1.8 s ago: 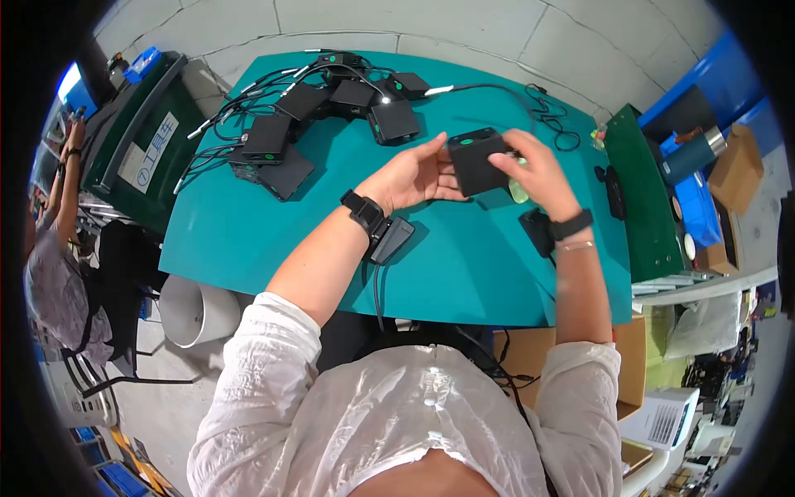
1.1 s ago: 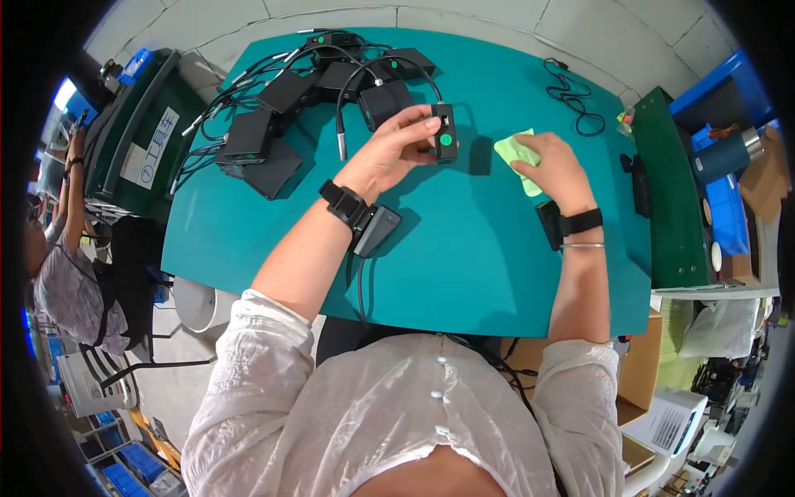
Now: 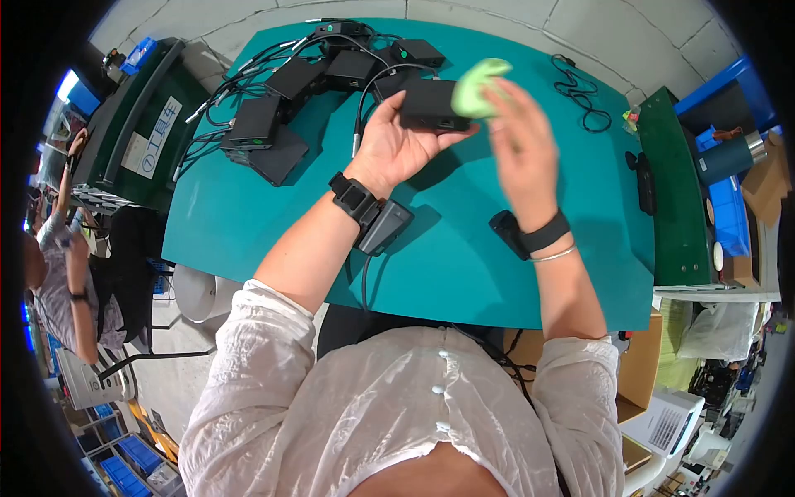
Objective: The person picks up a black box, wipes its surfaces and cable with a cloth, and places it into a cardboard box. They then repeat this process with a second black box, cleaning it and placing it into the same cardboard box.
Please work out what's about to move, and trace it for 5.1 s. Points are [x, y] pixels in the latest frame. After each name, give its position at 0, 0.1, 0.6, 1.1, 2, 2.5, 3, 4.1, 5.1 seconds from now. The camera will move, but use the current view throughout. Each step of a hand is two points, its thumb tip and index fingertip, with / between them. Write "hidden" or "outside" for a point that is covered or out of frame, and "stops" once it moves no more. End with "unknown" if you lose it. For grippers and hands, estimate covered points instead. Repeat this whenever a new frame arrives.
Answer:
black box with cable: [435, 104] [456, 101] [453, 110] [435, 106] [474, 129] [462, 126] [481, 161] [437, 92] [391, 59]
light green cloth: [477, 87] [415, 119] [525, 98] [460, 118] [509, 101] [513, 123] hidden [557, 142] [557, 142]
left hand: [407, 90]/[451, 85] [419, 103]/[447, 100] [421, 89]/[463, 90] [411, 96]/[443, 96] [469, 132]/[476, 110] [458, 125]/[460, 102] [476, 142]/[485, 130] [416, 85]/[434, 81] [355, 66]/[369, 58]
right hand: [496, 121]/[488, 92] [437, 155]/[423, 119] [536, 104]/[518, 90] [476, 148]/[477, 120] [504, 137]/[511, 120] [527, 131]/[517, 117] [515, 119]/[501, 127] [561, 102]/[545, 91] [553, 115]/[539, 106]

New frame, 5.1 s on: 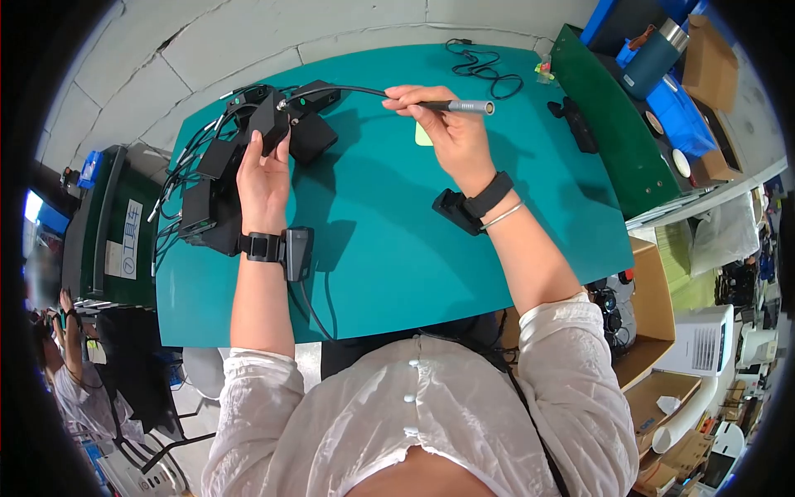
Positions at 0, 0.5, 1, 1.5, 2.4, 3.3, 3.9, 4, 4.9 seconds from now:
black box with cable: [270, 121] [305, 120] [388, 133] [392, 136] [402, 135] [373, 152] [259, 111] stops
left hand: [253, 134]/[264, 122] [298, 136]/[299, 118] [382, 182]/[371, 126] [336, 145]/[345, 114] [291, 130]/[301, 118] [365, 155]/[367, 140] [247, 100]/[229, 101] [251, 112]/[229, 107] [416, 164]/[424, 178]
right hand: [414, 105]/[401, 103] [457, 85]/[445, 78] [379, 121]/[376, 128] [363, 175]/[371, 100] [407, 160]/[401, 100] [371, 174]/[370, 106] [380, 151]/[388, 96] [380, 150]/[388, 97] [627, 322]/[630, 316]

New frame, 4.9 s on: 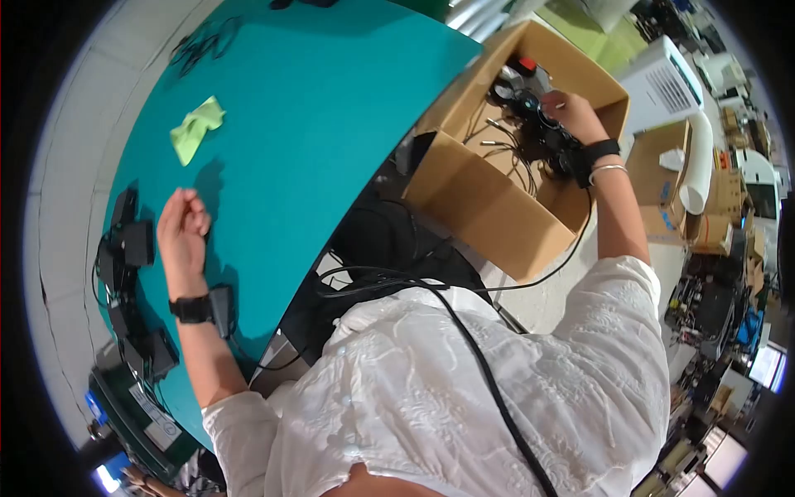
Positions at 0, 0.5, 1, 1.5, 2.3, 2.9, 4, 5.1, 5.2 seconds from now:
black box with cable: hidden hidden hidden [522, 140] [162, 218] [163, 223] [151, 245] [126, 260] [130, 255]
light green cloth: [196, 128] [196, 128] [196, 128] [196, 128] [196, 128] [196, 128] [124, 246] [124, 208] [133, 213]
left hand: [174, 194]/[188, 195] [159, 212]/[169, 213] [161, 210]/[171, 209] [162, 205]/[174, 200] [136, 235]/[153, 212] [132, 245]/[150, 209] [121, 249]/[136, 224] [122, 267]/[118, 239] [123, 264]/[119, 234]
right hand: [545, 108]/[544, 101] [494, 164]/[492, 163] [464, 159]/[459, 154] [532, 135]/[527, 125] [123, 210]/[134, 200] [139, 195]/[145, 196] [153, 255]/[127, 258] [140, 198]/[121, 203] [141, 200]/[124, 198]

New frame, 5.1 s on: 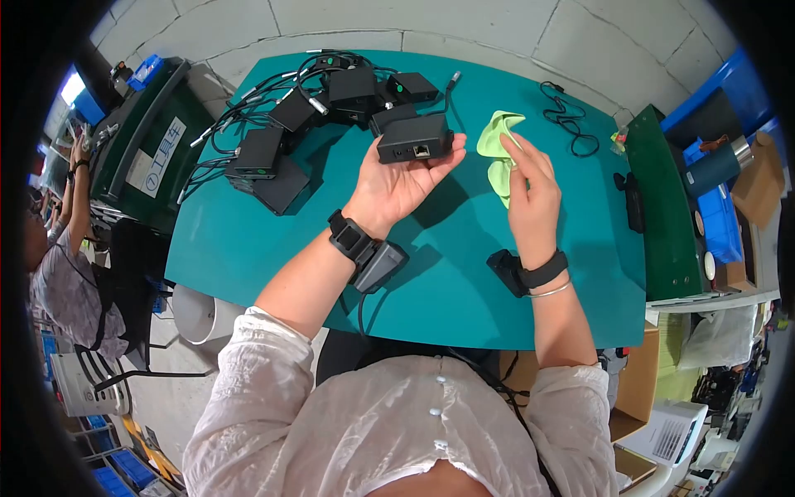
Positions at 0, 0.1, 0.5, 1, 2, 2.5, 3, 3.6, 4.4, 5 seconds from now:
black box with cable: [414, 138] [423, 145] [450, 160] [458, 179] [467, 169] [486, 184] [474, 173] [451, 152] [367, 123] [393, 161]
light green cloth: [499, 149] [493, 161] [488, 148] [494, 169] [553, 191] stops
left hand: [399, 129]/[439, 125] [405, 131]/[448, 128] [429, 137]/[458, 138] [464, 191]/[468, 169] [447, 145]/[469, 145] [482, 200]/[477, 156] [438, 146]/[461, 144] [404, 130]/[455, 124] [358, 115]/[397, 110] [354, 116]/[435, 139]
right hand: [510, 169]/[502, 142] [506, 169]/[500, 142] [477, 180]/[484, 152] [491, 172]/[491, 146] [520, 159]/[509, 153] [500, 159]/[478, 157] [502, 159]/[491, 176] [532, 143]/[494, 140] [589, 147]/[574, 138] [582, 153]/[572, 140]

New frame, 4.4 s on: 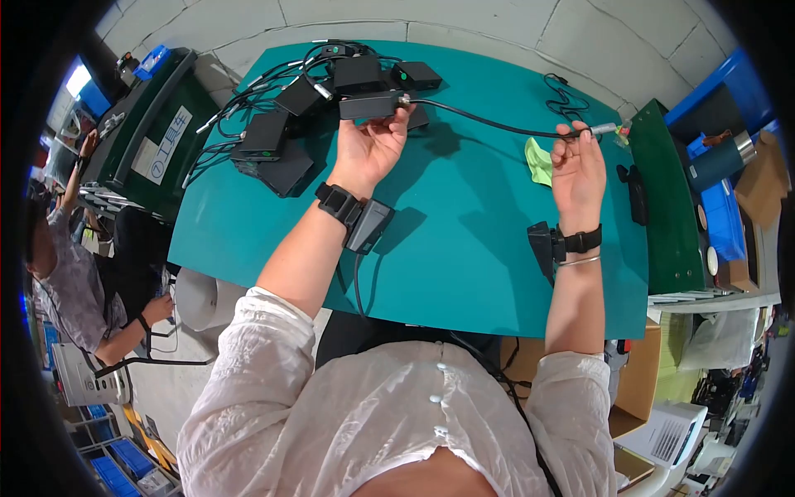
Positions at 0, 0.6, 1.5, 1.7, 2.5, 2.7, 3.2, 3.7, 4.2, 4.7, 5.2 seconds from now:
black box with cable: [370, 107] [378, 141] [406, 117] [423, 129] [471, 167] [475, 160] [480, 158] [518, 158] [520, 153] [460, 140] [345, 50]
left hand: [362, 100]/[400, 96] [358, 98]/[437, 122] [364, 88]/[421, 96] [378, 90]/[431, 93] [462, 200]/[481, 119] [455, 161]/[464, 101] [386, 79]/[420, 72] [409, 97]/[423, 79] [461, 177]/[457, 125] [457, 144]/[455, 126] [346, 46]/[323, 39]
right hand: [590, 133]/[575, 125] [584, 140]/[573, 127] [579, 138]/[571, 129] [581, 144]/[572, 137] [470, 164]/[473, 137] [459, 182]/[481, 130] [471, 186]/[470, 137] [507, 172]/[522, 132] [503, 152]/[536, 125] [476, 157]/[496, 123] [483, 160]/[488, 132]

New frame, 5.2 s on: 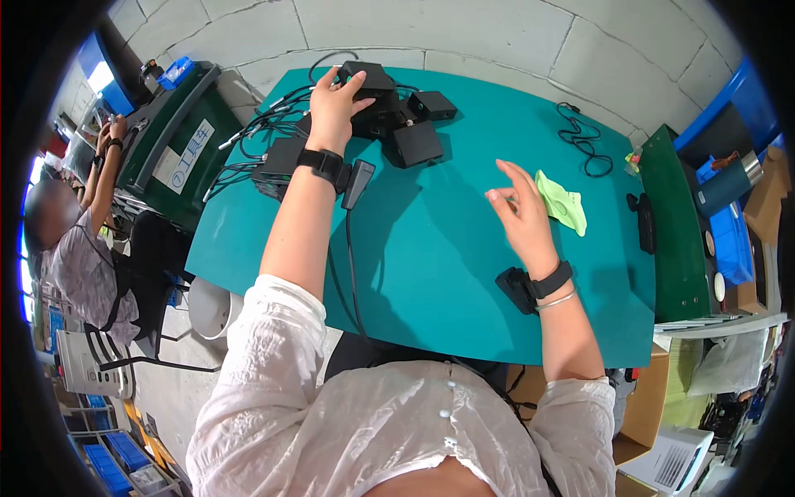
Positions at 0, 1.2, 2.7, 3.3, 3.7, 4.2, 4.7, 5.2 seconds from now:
black box with cable: [364, 78] hidden [398, 85] stops
black box with cable: hidden hidden hidden [659, 358] [495, 207] [494, 216] [480, 205] [483, 204]
light green cloth: [562, 203] [562, 203] [562, 203] [562, 203] [562, 203] [562, 203] [547, 190] [502, 191]
left hand: [365, 76]/[343, 68] [477, 165]/[487, 170] [470, 178]/[485, 178] [478, 192]/[491, 197] [470, 179]/[491, 188] [486, 190]/[497, 187] [479, 190]/[491, 180] [483, 187]/[484, 176]
right hand: [492, 193]/[499, 165] [634, 303]/[634, 291] [566, 440]/[569, 437] [690, 361]/[698, 344] [521, 177]/[510, 173] [515, 181]/[500, 168] [547, 191]/[552, 176] [508, 189]/[506, 166]

